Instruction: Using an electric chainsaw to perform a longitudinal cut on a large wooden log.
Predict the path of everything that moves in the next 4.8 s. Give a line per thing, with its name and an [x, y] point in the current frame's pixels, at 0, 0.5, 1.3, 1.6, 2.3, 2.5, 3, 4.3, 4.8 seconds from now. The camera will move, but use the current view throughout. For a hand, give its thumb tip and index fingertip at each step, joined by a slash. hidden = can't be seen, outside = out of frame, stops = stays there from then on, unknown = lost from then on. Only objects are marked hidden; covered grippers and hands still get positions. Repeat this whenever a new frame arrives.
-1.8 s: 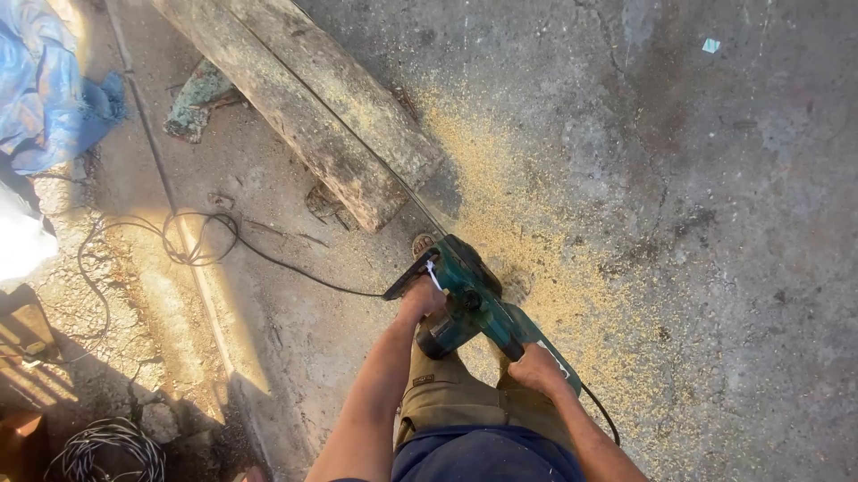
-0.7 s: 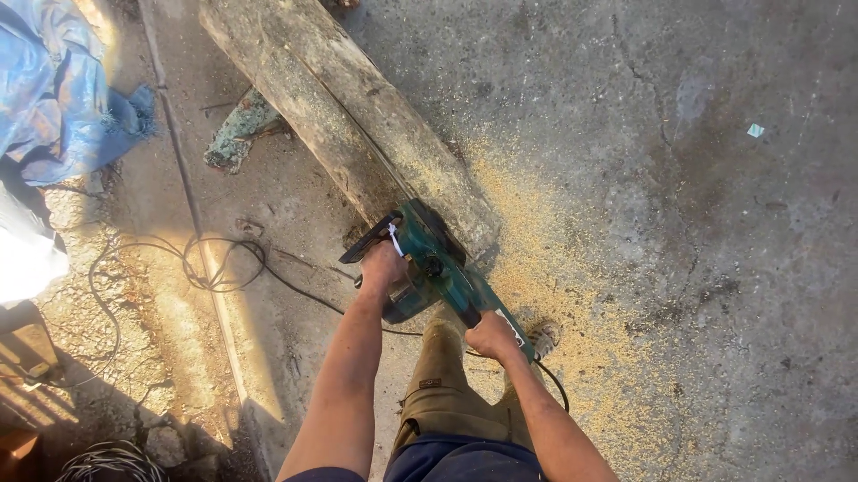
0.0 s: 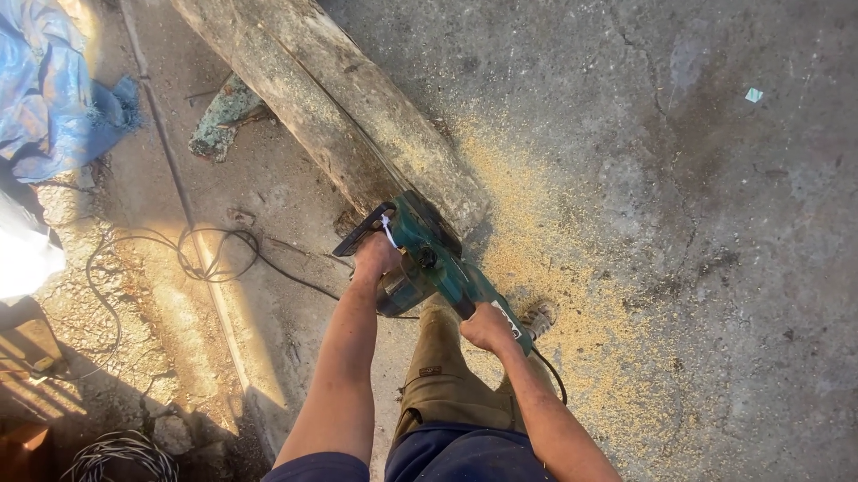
green electric chainsaw: [425, 254] [435, 262] [463, 297] [477, 313] [468, 304] [427, 260] [387, 208] [413, 243] [444, 281]
left hand: [393, 256]/[388, 255] [403, 267]/[399, 264] [430, 299]/[424, 296] [446, 314]/[438, 309] [448, 300]/[426, 291] [401, 265]/[392, 261] [354, 213]/[353, 212] [384, 248]/[378, 245] [416, 285]/[408, 279]
right hand: [463, 332]/[466, 327] [474, 344]/[477, 339] [498, 377]/[502, 371] [513, 392]/[516, 386] [513, 386]/[512, 372] [467, 337]/[470, 333] [428, 283]/[433, 283] [451, 322]/[453, 316] [482, 361]/[485, 354]

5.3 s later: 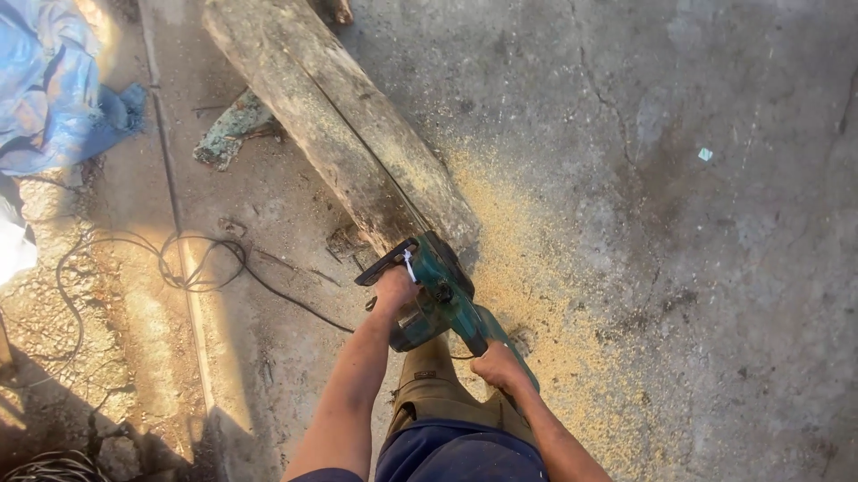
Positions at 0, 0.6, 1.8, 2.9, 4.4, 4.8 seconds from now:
green electric chainsaw: [441, 289] [436, 276] [445, 265] [432, 258] [372, 194] [382, 200]
left hand: [412, 290]/[406, 287] [475, 359]/[466, 352] [519, 346]/[502, 334] [515, 344]/[482, 334] [423, 244]/[424, 249] [435, 248]/[436, 251]
right hand: [477, 369]/[476, 365] [472, 351]/[473, 350] [483, 336]/[482, 335] [398, 264]/[383, 258] [345, 196]/[337, 201] [351, 212]/[351, 206]

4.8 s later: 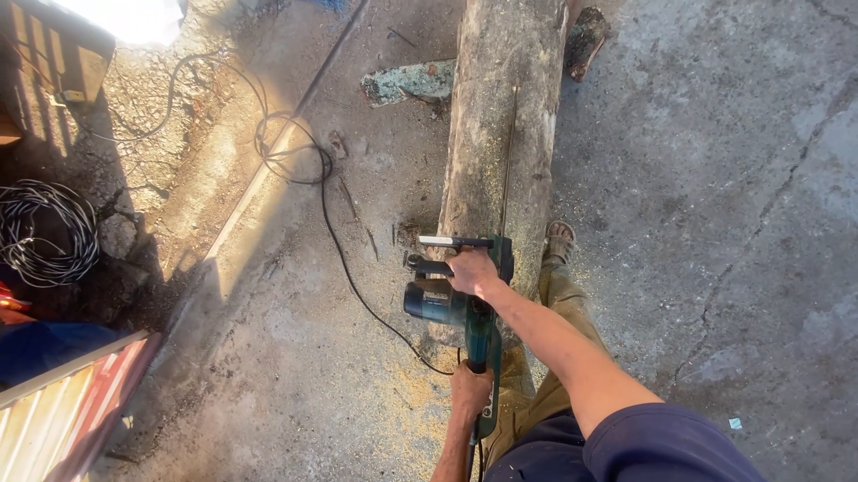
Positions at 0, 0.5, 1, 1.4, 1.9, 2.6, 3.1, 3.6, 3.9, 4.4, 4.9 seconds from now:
green electric chainsaw: [483, 295] [475, 339] [485, 285] [486, 271] [486, 271] [485, 267] [486, 271] [487, 291] [487, 249] [484, 277] [486, 261]
left hand: [489, 372]/[488, 374] [476, 420]/[475, 417] [492, 364]/[483, 361] [495, 343]/[488, 348] [493, 347]/[489, 349] [493, 344]/[488, 343] [493, 348]/[489, 348] [495, 371]/[490, 365] [493, 331]/[492, 329] [491, 360]/[487, 353] [493, 341]/[490, 338]
right hand: [451, 281]/[455, 273] [447, 328]/[448, 318] [456, 267]/[453, 259] [456, 254]/[458, 246] [452, 257]/[453, 244] [457, 250]/[456, 242] [454, 258]/[455, 245] [456, 277]/[456, 268] [455, 231]/[457, 223] [456, 262]/[455, 250] [459, 242]/[457, 234]

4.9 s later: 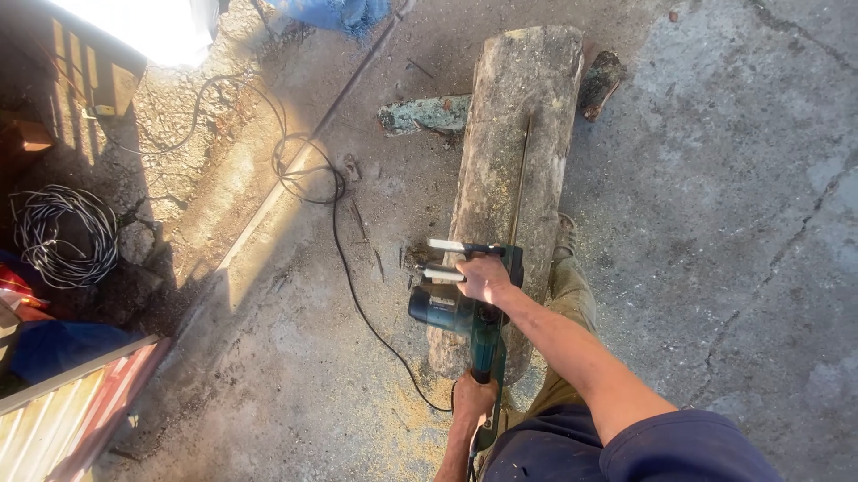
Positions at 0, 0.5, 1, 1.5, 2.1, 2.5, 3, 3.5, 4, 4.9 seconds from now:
green electric chainsaw: [489, 303] [487, 306] [484, 336] [474, 381] [487, 323] [484, 344] [479, 382] [486, 342] [480, 365] [487, 335]
left hand: [491, 383]/[488, 379] [489, 387]/[480, 380] [487, 419]/[483, 411] [474, 465]/[467, 457] [492, 403]/[484, 397] [489, 429]/[484, 419] [481, 466]/[472, 457] [487, 426]/[482, 418] [484, 449]/[474, 438] [491, 418]/[486, 411]
right hand: [463, 283]/[462, 274] [458, 288]/[458, 277] [457, 317]/[461, 307] [447, 363]/[452, 350] [463, 306]/[463, 297] [457, 327]/[461, 321] [454, 361]/[457, 351] [461, 321]/[459, 312] [451, 344]/[457, 338] [458, 314]/[462, 307]

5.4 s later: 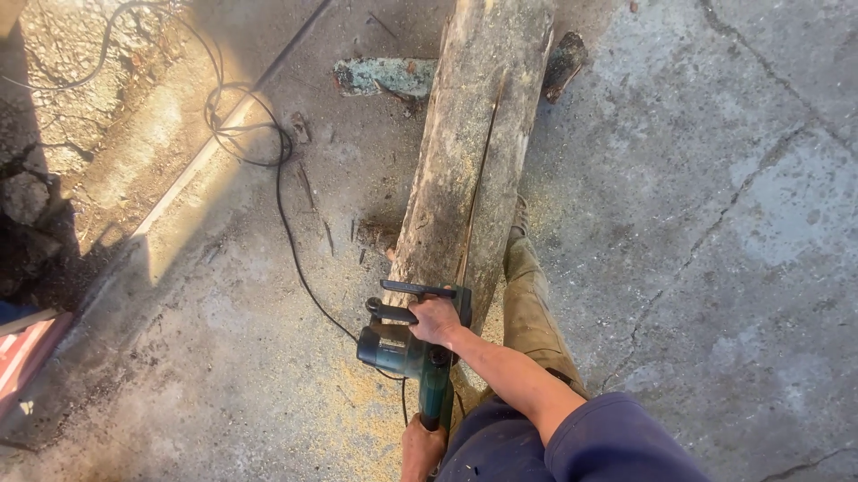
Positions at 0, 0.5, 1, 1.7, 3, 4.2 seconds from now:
green electric chainsaw: [440, 344] [458, 262] [450, 279] [448, 283] [446, 315] [447, 302]
left hand: [440, 428]/[431, 420] [459, 342]/[454, 339] [452, 363]/[445, 349] [448, 366]/[447, 361] [446, 393]/[441, 388] [448, 382]/[441, 375]
right hand: [412, 326]/[417, 319] [430, 242]/[434, 238] [425, 261]/[426, 254] [427, 263]/[423, 250] [418, 294]/[423, 288] [422, 279]/[426, 276]

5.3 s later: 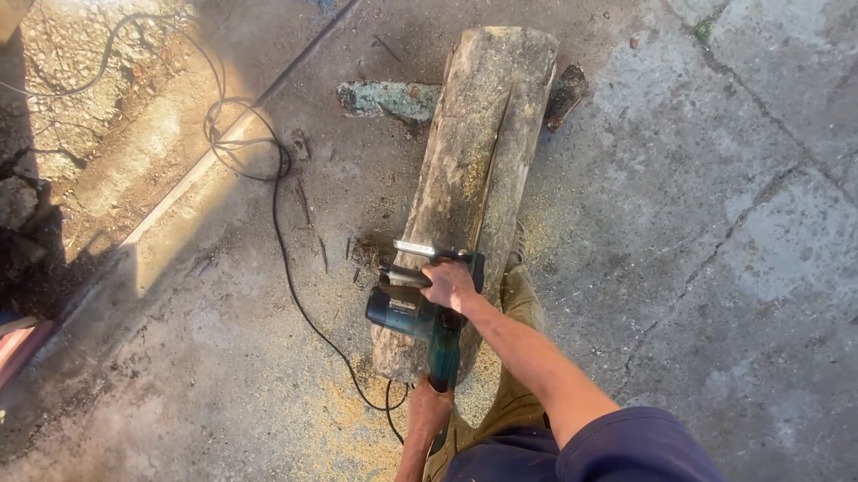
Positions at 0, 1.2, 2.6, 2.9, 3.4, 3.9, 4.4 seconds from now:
green electric chainsaw: [450, 311] [457, 292] [454, 293] [442, 338] [462, 264] [461, 264] [441, 317]
left hand: [448, 393]/[444, 383] [454, 371]/[442, 361] [450, 378]/[440, 357] [442, 419]/[426, 395] [464, 346]/[456, 339] [461, 344]/[453, 337] [438, 400]/[433, 395]
right hand: [425, 288]/[427, 280] [432, 269]/[437, 262] [430, 272]/[433, 263] [418, 314]/[423, 308] [430, 243]/[439, 233] [430, 242]/[439, 232] [419, 297]/[418, 290]

